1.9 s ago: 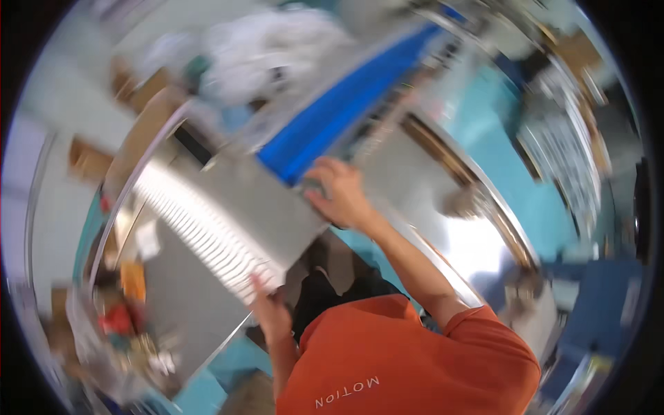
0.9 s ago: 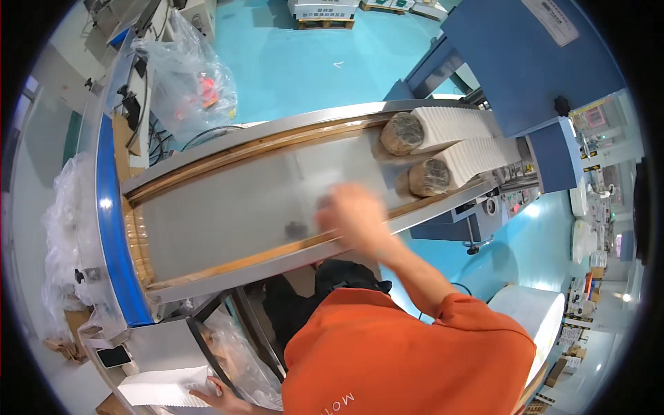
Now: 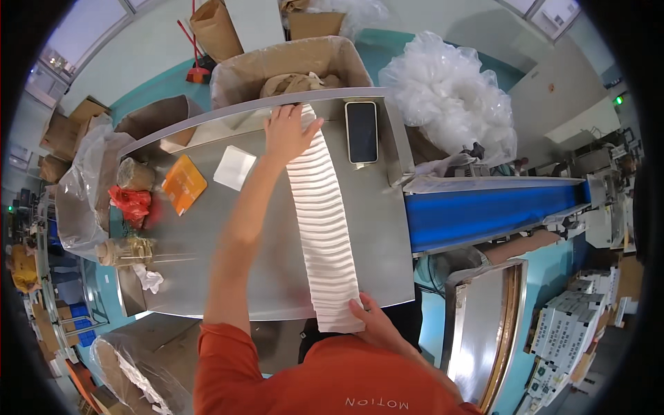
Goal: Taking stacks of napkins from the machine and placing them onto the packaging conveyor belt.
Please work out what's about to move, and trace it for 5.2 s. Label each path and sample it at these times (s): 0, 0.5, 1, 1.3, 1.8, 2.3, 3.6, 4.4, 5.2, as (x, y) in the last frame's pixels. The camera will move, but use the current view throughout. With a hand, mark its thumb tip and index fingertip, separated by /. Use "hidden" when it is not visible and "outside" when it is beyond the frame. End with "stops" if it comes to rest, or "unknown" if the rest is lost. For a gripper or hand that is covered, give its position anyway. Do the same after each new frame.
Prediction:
long row of white napkins: (320, 218) (333, 256) (290, 267) (295, 265) (302, 262) (304, 260) (310, 260) (315, 257) (317, 257)
small stack of white napkins: hidden hidden (391, 251) (433, 213) (433, 213) (433, 213) (433, 213) hidden hidden
small stack of white napkins: hidden hidden hidden (392, 246) (430, 215) (430, 215) (430, 215) (430, 215) hidden
small stack of white napkins: hidden hidden hidden hidden (404, 251) (550, 190) stops
small stack of white napkins: hidden hidden hidden hidden hidden (414, 252) (544, 190) stops
small stack of white napkins: hidden hidden hidden hidden hidden hidden (405, 251) (481, 205) (481, 205)
small stack of white napkins: hidden hidden hidden hidden hidden hidden hidden (413, 238) (551, 193)
left hand: (320, 122)/(301, 104) (285, 181)/(247, 175) (183, 267)/(157, 270) (191, 265)/(162, 265) (200, 264)/(172, 265) (207, 266)/(179, 265) (219, 264)/(188, 264) (223, 259)/(191, 258) (231, 259)/(199, 255)
right hand: (352, 302)/(354, 297) (403, 298)/(403, 284) (392, 248)/(382, 249) (388, 244)/(389, 242) (391, 247)/(390, 241) (387, 246)/(385, 241) (402, 254)/(394, 254) (403, 241)/(398, 244) (395, 240)/(393, 241)

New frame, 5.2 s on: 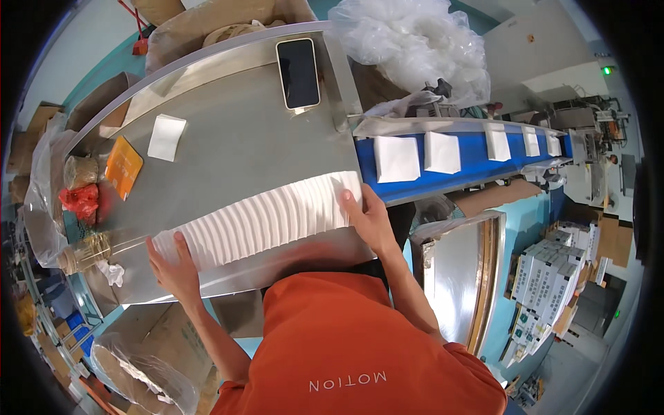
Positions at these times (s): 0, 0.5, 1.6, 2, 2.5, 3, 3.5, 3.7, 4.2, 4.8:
small stack of white napkins: hidden hidden (362, 186) (522, 147) (522, 147) (522, 147) (522, 147) (522, 147) (522, 147) hidden
left hand: (176, 236)/(146, 238) (182, 232)/(150, 233) (187, 227)/(153, 226) (192, 224)/(156, 221) (194, 224)/(161, 219) (198, 223)/(165, 218) (205, 224)/(172, 217) (205, 222)/(173, 216) (212, 225)/(178, 215) (217, 224)/(183, 210)
right hand: (349, 193)/(349, 192) (350, 198)/(354, 204) (365, 180)/(354, 184) (359, 187)/(354, 186) (352, 190)/(352, 192) (347, 193)/(344, 193) (348, 194)/(343, 191) (360, 205)/(350, 206) (350, 191)/(350, 187) (345, 193)/(340, 193)

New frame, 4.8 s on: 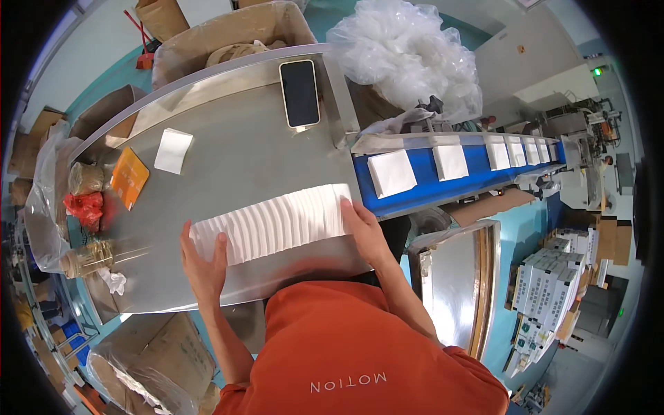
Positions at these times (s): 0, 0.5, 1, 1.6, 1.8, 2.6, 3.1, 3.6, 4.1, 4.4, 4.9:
long row of white napkins: (274, 224) (270, 223) (274, 219) (287, 214) (282, 213) (285, 212) (281, 216) (283, 216) (283, 219) (293, 218) (297, 219)
left hand: (221, 235)/(188, 221) (219, 235)/(188, 219) (204, 232)/(196, 223) (235, 228)/(200, 209) (236, 227)/(200, 207) (246, 229)/(208, 204) (250, 230)/(213, 204) (257, 231)/(219, 203) (264, 232)/(223, 204) (277, 234)/(237, 202) (284, 236)/(245, 203)
right hand: (342, 206)/(337, 207) (348, 216)/(343, 213) (352, 201)/(342, 202) (368, 195)/(361, 195) (344, 197)/(338, 199) (362, 198)/(353, 198) (361, 205)/(355, 206) (357, 206)/(353, 204) (353, 212)/(347, 210) (334, 206)/(329, 205) (331, 209)/(332, 203)

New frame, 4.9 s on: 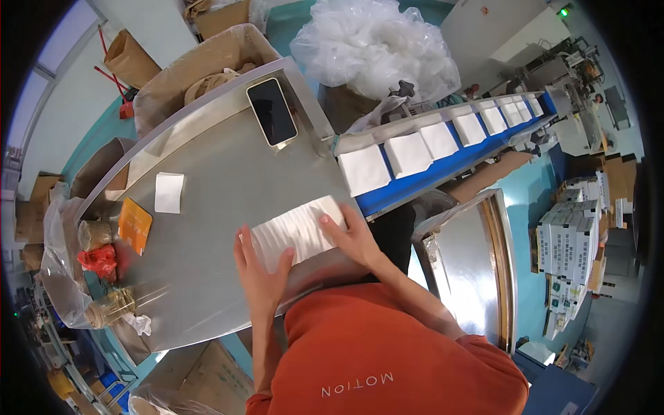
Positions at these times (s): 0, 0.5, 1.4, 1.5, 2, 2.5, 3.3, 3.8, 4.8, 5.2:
long row of white napkins: (297, 232) (303, 230) (292, 234) (298, 231) (301, 228) (303, 228) (291, 225) (306, 223) stops
left hand: (287, 251)/(244, 227) (296, 251)/(252, 224) (299, 247)/(255, 222) (301, 247)/(258, 221) (309, 246)/(267, 217) (316, 242)/(272, 211) (307, 236)/(270, 208) (320, 235)/(283, 204) (322, 235)/(282, 204) (321, 233)/(273, 209)
right hand: (328, 216)/(329, 209) (333, 217)/(336, 209) (351, 215)/(344, 216) (358, 203)/(349, 204) (328, 216)/(335, 209) (342, 212)/(338, 210) (367, 208)/(370, 201) (365, 207)/(359, 207) (329, 212)/(336, 207) (361, 207)/(354, 208)

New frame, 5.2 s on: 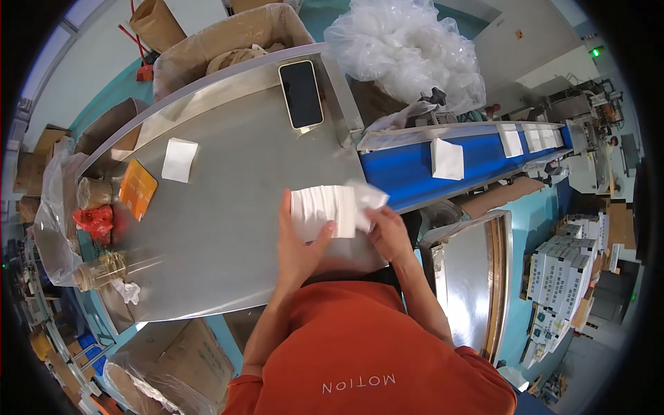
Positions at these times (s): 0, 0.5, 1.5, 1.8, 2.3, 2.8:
left hand: (330, 225)/(284, 194) (338, 230)/(288, 198) (338, 226)/(311, 199) (341, 228)/(311, 197) (333, 226)/(319, 201) (342, 178)/(351, 156)
right hand: (372, 205)/(365, 204) (346, 208)/(343, 208) (365, 206)/(362, 203) (352, 227)/(347, 228) (338, 214)/(332, 209) (349, 257)/(344, 256)

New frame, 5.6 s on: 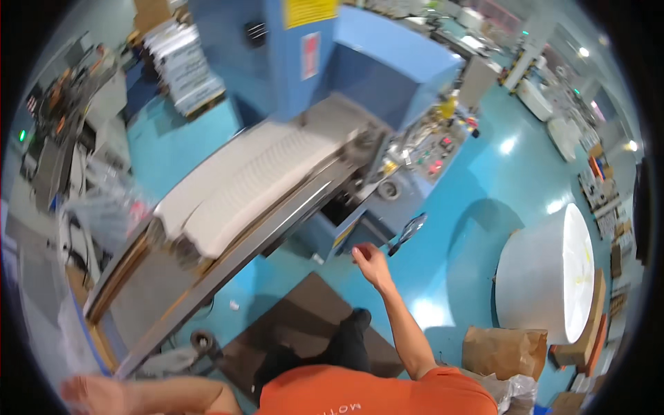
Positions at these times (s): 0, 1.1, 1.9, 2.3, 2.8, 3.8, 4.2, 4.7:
small stack of white napkins: hidden hidden (276, 162) (267, 216) (252, 240) (239, 254) (205, 279) (141, 337)
right hand: (354, 248)/(355, 246) (306, 174)/(306, 155) (300, 177)/(298, 164) (282, 197)/(279, 185) (263, 224)/(252, 212) (309, 209)/(285, 210) (211, 267)/(204, 243) (136, 321)/(127, 297)

